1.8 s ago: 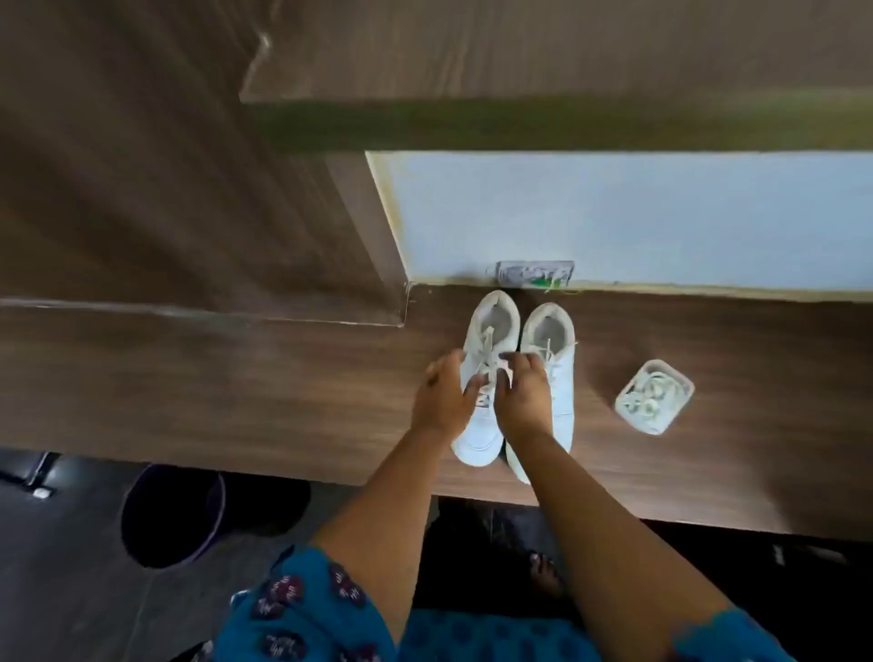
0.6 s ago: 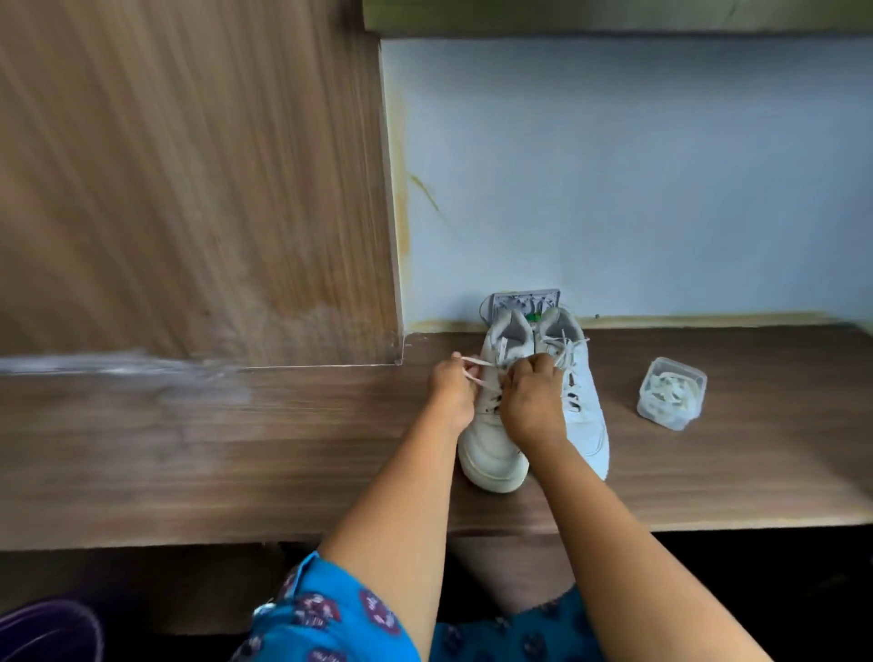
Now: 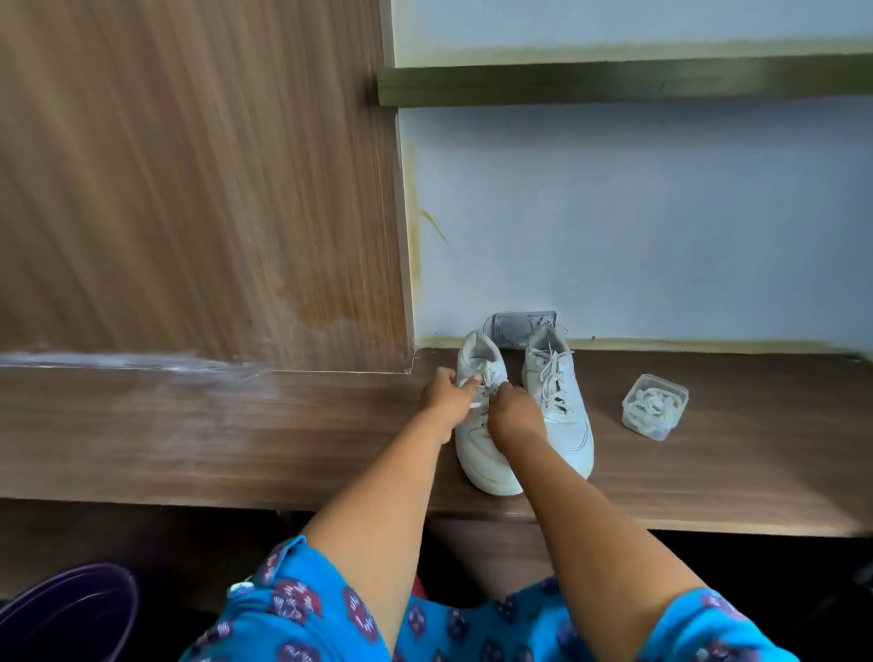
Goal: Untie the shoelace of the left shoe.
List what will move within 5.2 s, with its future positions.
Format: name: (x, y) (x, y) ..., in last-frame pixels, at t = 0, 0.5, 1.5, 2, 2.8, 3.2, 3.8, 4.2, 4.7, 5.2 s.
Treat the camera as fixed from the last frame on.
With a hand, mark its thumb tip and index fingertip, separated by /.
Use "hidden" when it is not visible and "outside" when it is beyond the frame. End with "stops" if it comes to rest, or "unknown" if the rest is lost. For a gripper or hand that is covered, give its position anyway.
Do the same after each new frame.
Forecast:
left hand: (479, 373)/(464, 378) (483, 387)/(475, 399) (459, 358)/(461, 376) (457, 376)/(463, 382) (478, 375)/(470, 383) (464, 389)/(462, 410) (485, 389)/(486, 386) (495, 384)/(493, 372) (482, 381)/(483, 379) (485, 381)/(487, 375)
right hand: (500, 401)/(500, 399) (496, 392)/(502, 400) (495, 401)/(502, 406) (541, 361)/(526, 368) (475, 404)/(490, 380) (496, 393)/(495, 372) (505, 367)/(508, 375) (504, 376)/(510, 359) (570, 344)/(585, 338) (490, 377)/(497, 382)

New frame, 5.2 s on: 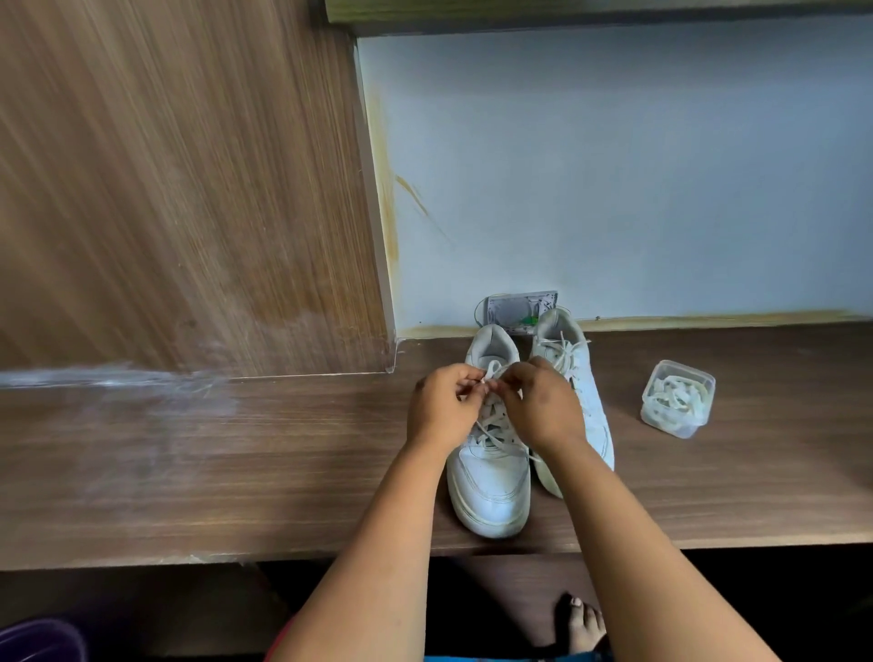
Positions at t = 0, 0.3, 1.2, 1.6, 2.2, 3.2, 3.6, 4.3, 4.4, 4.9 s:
white shoelace: (491, 396) (516, 393) (507, 402) (492, 392) (489, 406) (500, 407) (492, 401) (497, 414) (501, 416) (495, 423)
left hand: (485, 384)/(486, 376) (456, 393)/(469, 392) (515, 385)/(510, 378) (478, 353)/(485, 355) (458, 387)/(448, 379) (504, 409)/(494, 393) (473, 392)/(466, 388) (481, 413)/(485, 382) (485, 407)/(500, 394) (412, 380)/(407, 377)
right hand: (492, 380)/(499, 385) (595, 325)/(581, 332) (516, 395)/(516, 385) (502, 388)/(498, 371) (508, 387)/(501, 378) (523, 392)/(516, 405) (523, 377)/(536, 398) (533, 422)/(535, 400) (544, 428)/(532, 410) (535, 385)/(517, 385)

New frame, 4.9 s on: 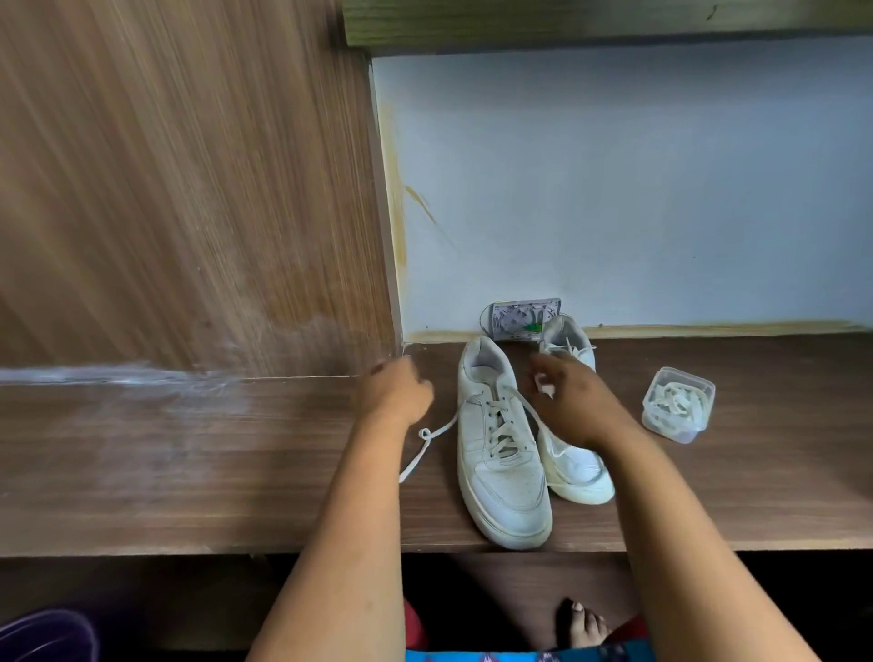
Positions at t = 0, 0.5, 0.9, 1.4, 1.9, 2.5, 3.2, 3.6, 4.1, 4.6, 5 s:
white sneaker: (498, 442) (501, 442) (499, 443) (498, 442) (499, 443) (499, 443) (499, 443) (501, 442) (473, 441) stops
white shoelace: (499, 423) (498, 422) (494, 425) (495, 414) (505, 401) (515, 407) (501, 424) (501, 415) (478, 411) (475, 410) (459, 409)
left hand: (420, 382)/(415, 378) (494, 385)/(483, 385) (488, 387)/(476, 398) (481, 383)/(472, 393) (479, 380)/(480, 404) (484, 381)/(464, 381) (445, 355)/(419, 329) (489, 372)/(494, 376) (473, 352)/(477, 365) (478, 357)/(480, 363) (441, 370)/(416, 381)
right hand: (538, 387)/(521, 386) (498, 388)/(509, 388) (496, 392)/(482, 381) (492, 368)/(505, 379) (554, 345)/(554, 345) (597, 319)/(580, 325) (528, 390)/(499, 382) (535, 389)/(510, 384) (523, 391)/(496, 382) (519, 390)/(494, 386) (503, 388)/(486, 384)

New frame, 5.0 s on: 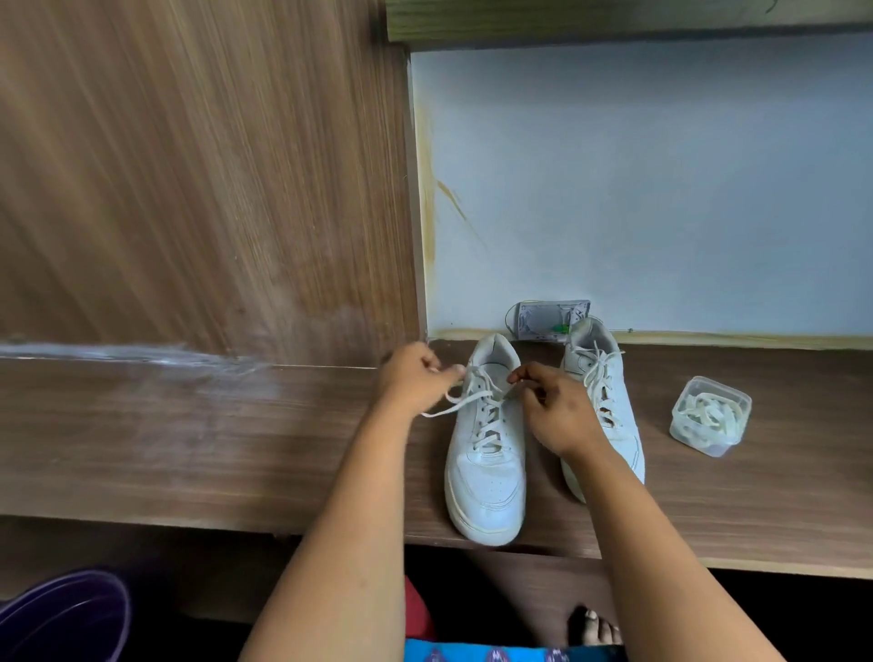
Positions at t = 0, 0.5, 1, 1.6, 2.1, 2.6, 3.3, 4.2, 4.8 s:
white shoelace: (480, 407) (485, 445) (488, 426) (480, 419) (476, 417) (465, 404) (488, 428) (485, 436) (482, 434)
left hand: (463, 367)/(438, 377) (502, 423)/(511, 438) (491, 397)/(486, 398) (478, 371)/(475, 379) (458, 352)/(447, 379) (429, 327)/(430, 349) (499, 403)/(493, 402) (487, 369)/(480, 387) (514, 392)/(485, 415)
right hand: (525, 389)/(509, 383) (481, 379)/(490, 396) (520, 381)/(502, 374) (516, 383)/(503, 380) (518, 382)/(506, 379) (519, 383)/(506, 381) (530, 395)/(507, 369) (510, 401)/(505, 373) (504, 404)/(504, 376)

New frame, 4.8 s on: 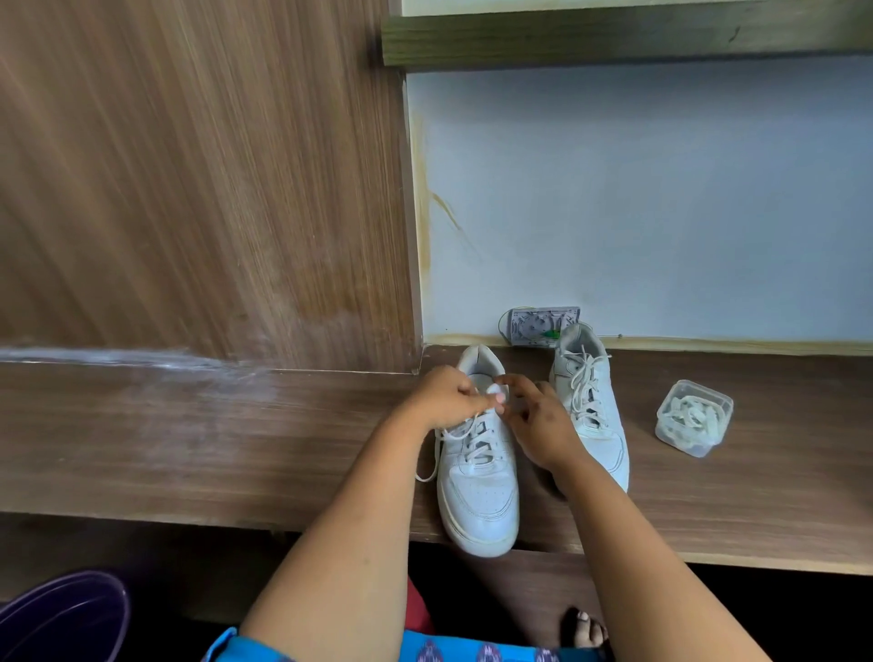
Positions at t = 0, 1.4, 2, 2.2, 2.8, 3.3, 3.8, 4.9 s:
white shoelace: (472, 434) (463, 445) (475, 444) (470, 444) (482, 442) (505, 428) (478, 415) (492, 447)
left hand: (503, 394)/(475, 416) (449, 390)/(432, 395) (472, 392)/(456, 406) (454, 393)/(445, 415) (459, 395)/(455, 419) (464, 396)/(460, 416) (437, 354)/(443, 350) (499, 411)/(502, 412)
right hand: (495, 406)/(495, 380) (489, 421)/(486, 412) (507, 424)/(500, 409) (469, 419)/(470, 426) (474, 413)/(510, 432) (551, 377)/(573, 372) (530, 378)/(514, 357) (527, 411)/(502, 397)

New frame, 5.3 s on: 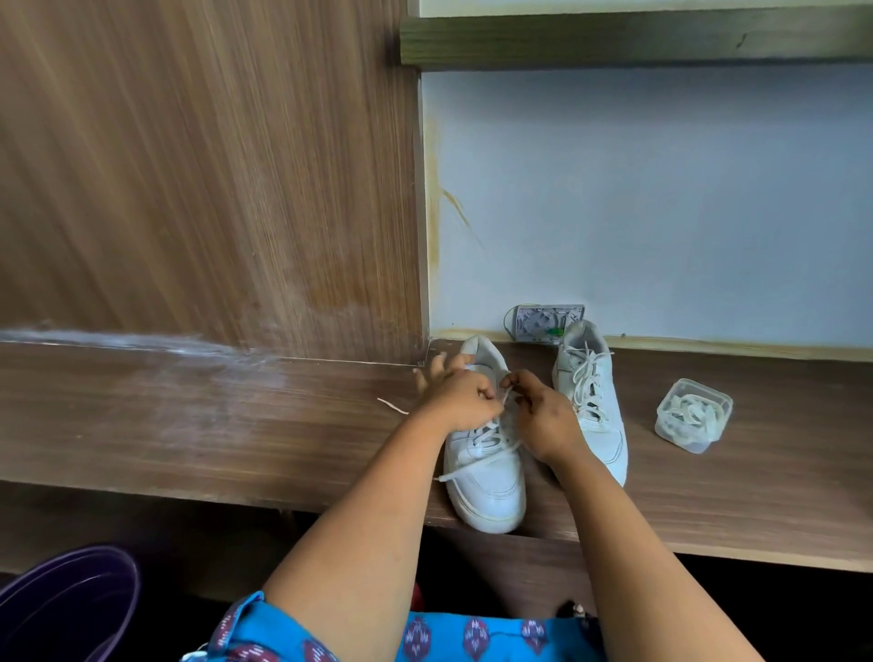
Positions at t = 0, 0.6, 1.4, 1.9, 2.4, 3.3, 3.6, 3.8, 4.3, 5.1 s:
white sneaker: (484, 434) (479, 434) (476, 434) (477, 435) (478, 437) (470, 444) (469, 442) (473, 427) stops
white shoelace: (487, 435) (487, 421) (472, 427) (469, 435) (482, 438) (473, 438) (475, 437) (479, 421) (477, 418) (450, 412)
left hand: (502, 409)/(498, 408) (498, 392)/(494, 389) (473, 416)/(469, 425) (462, 407)/(458, 415) (473, 423)/(472, 426) (464, 424)/(456, 427) (470, 425)/(455, 434) (468, 413)/(468, 410) (482, 395)/(479, 401) (443, 361)/(440, 403)
right hand: (518, 398)/(504, 390) (516, 399)/(503, 391) (490, 419)/(480, 392) (489, 433)/(485, 437) (514, 429)/(538, 450) (462, 470)/(518, 374) (460, 464)/(504, 377) (473, 444)/(518, 372) (474, 436)/(535, 369) (470, 435)/(537, 370)

